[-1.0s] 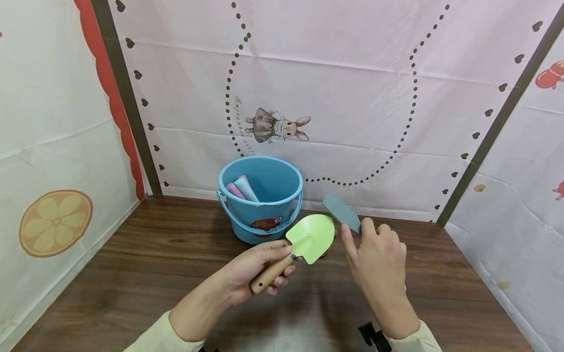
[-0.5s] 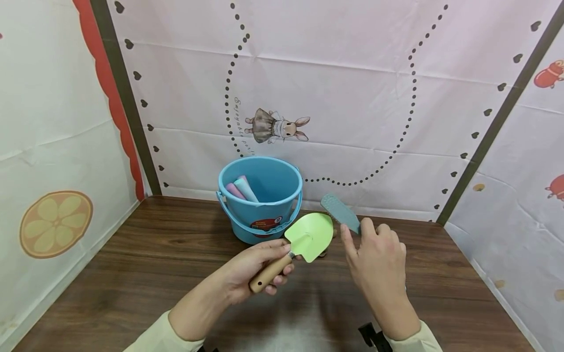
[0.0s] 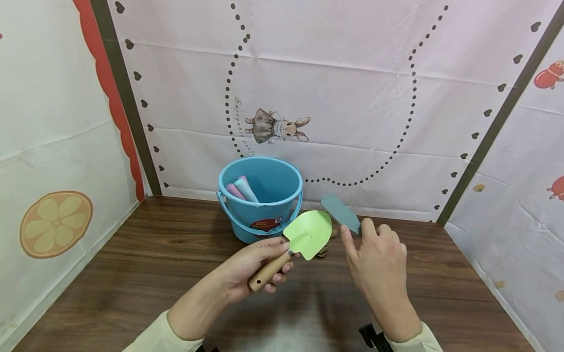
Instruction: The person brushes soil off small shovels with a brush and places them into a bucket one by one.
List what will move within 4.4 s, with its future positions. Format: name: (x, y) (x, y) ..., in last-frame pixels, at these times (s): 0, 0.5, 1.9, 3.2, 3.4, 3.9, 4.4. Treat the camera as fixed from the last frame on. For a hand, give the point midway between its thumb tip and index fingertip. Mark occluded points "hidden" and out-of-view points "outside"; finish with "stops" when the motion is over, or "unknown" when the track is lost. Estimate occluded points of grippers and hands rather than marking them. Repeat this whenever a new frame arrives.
green shovel with wooden handle: (293, 249) (279, 208) (267, 198) hidden hidden hidden hidden
gray-teal brush: (344, 216) (346, 214) (344, 216) (342, 216) (340, 218) (336, 220) (355, 219)
left hand: (282, 247) (267, 208) (248, 194) (259, 190) (262, 208) (266, 235) (271, 240)
right hand: (341, 234) (344, 231) (341, 234) (340, 235) (338, 236) (335, 239) (354, 234)

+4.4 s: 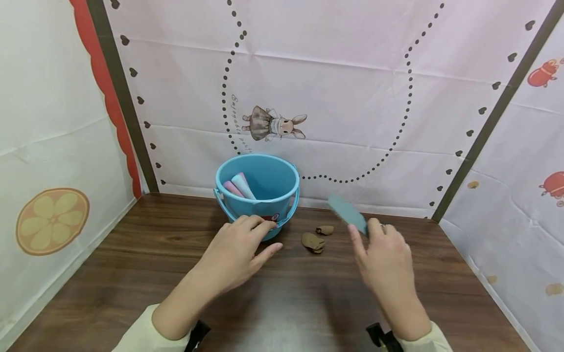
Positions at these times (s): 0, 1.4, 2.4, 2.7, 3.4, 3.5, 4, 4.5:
gray-teal brush: (351, 216) (367, 267) (393, 271) (394, 272) (395, 261) (393, 258) (372, 239) (305, 221)
light blue shovel: (394, 251) (394, 251) (359, 261) (362, 256) (341, 240) (336, 237) (299, 226) (267, 223)
flat brown soil clump: hidden (351, 240) (351, 240) (372, 249) (357, 234) (355, 230) (326, 216) (288, 210)
left hand: (268, 237) (277, 253) (348, 272) (341, 272) (318, 244) (312, 242) (275, 231) (245, 230)
right hand: (350, 231) (365, 279) (388, 281) (393, 281) (392, 271) (390, 270) (369, 250) (309, 236)

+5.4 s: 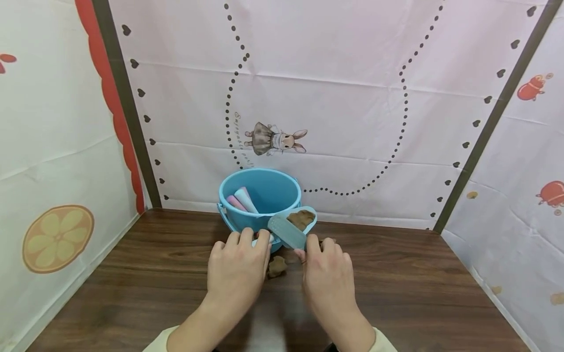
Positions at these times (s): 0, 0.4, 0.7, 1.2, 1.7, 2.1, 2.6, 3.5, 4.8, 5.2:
gray-teal brush: (290, 234) (297, 231) (308, 226) (289, 236) (304, 227) (303, 226) (302, 227) (298, 229) (335, 212) (290, 236)
light blue shovel: (276, 236) (281, 238) (283, 238) (276, 239) (281, 237) (279, 235) (277, 234) (284, 239) (285, 244) (280, 241)
flat brown soil clump: (301, 219) (307, 220) (299, 232) (301, 221) (309, 218) (306, 216) (304, 214) (311, 220) hidden (361, 269)
left hand: (254, 239) (258, 241) (259, 244) (256, 242) (258, 243) (255, 241) (254, 239) (262, 244) stops
right hand: (291, 250) (301, 245) (309, 239) (292, 249) (304, 242) (302, 244) (303, 244) (298, 245) (327, 231) (294, 249)

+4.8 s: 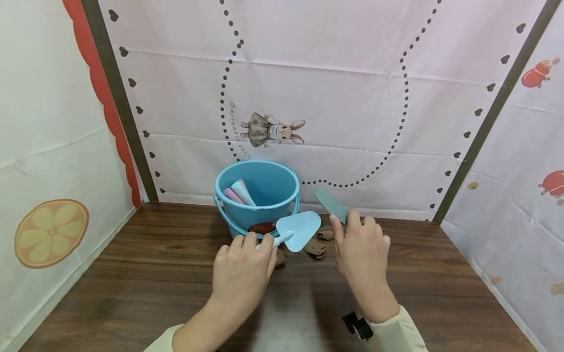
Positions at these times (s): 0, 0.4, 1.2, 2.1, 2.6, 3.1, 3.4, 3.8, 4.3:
gray-teal brush: (333, 205) (287, 230) (326, 210) (309, 214) (292, 224) (308, 215) (330, 205) (288, 231) (329, 204)
left hand: (259, 245) (257, 242) (254, 242) (271, 246) stops
right hand: (326, 225) (292, 243) (322, 227) (309, 233) (293, 242) (307, 234) (324, 224) (292, 248) (322, 226)

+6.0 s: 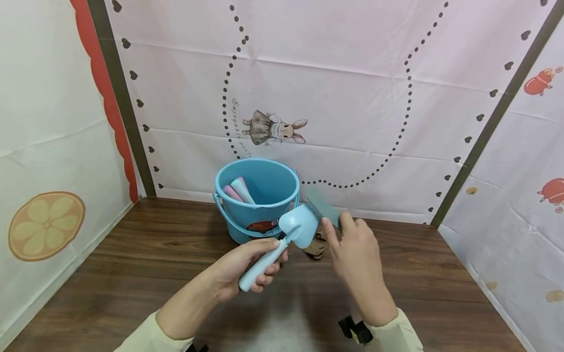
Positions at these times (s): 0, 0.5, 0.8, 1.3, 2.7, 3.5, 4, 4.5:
gray-teal brush: (323, 209) (332, 205) (332, 205) (338, 203) (333, 204) stops
light blue shovel: (284, 243) (284, 242) (281, 241) (267, 211) (252, 195) (254, 192) (250, 186) (250, 186)
left hand: (272, 248) (271, 248) (269, 246) (256, 218) (241, 183) (242, 184) (242, 206) (236, 219)
right hand: (318, 226) (327, 224) (328, 224) (333, 222) (328, 222) stops

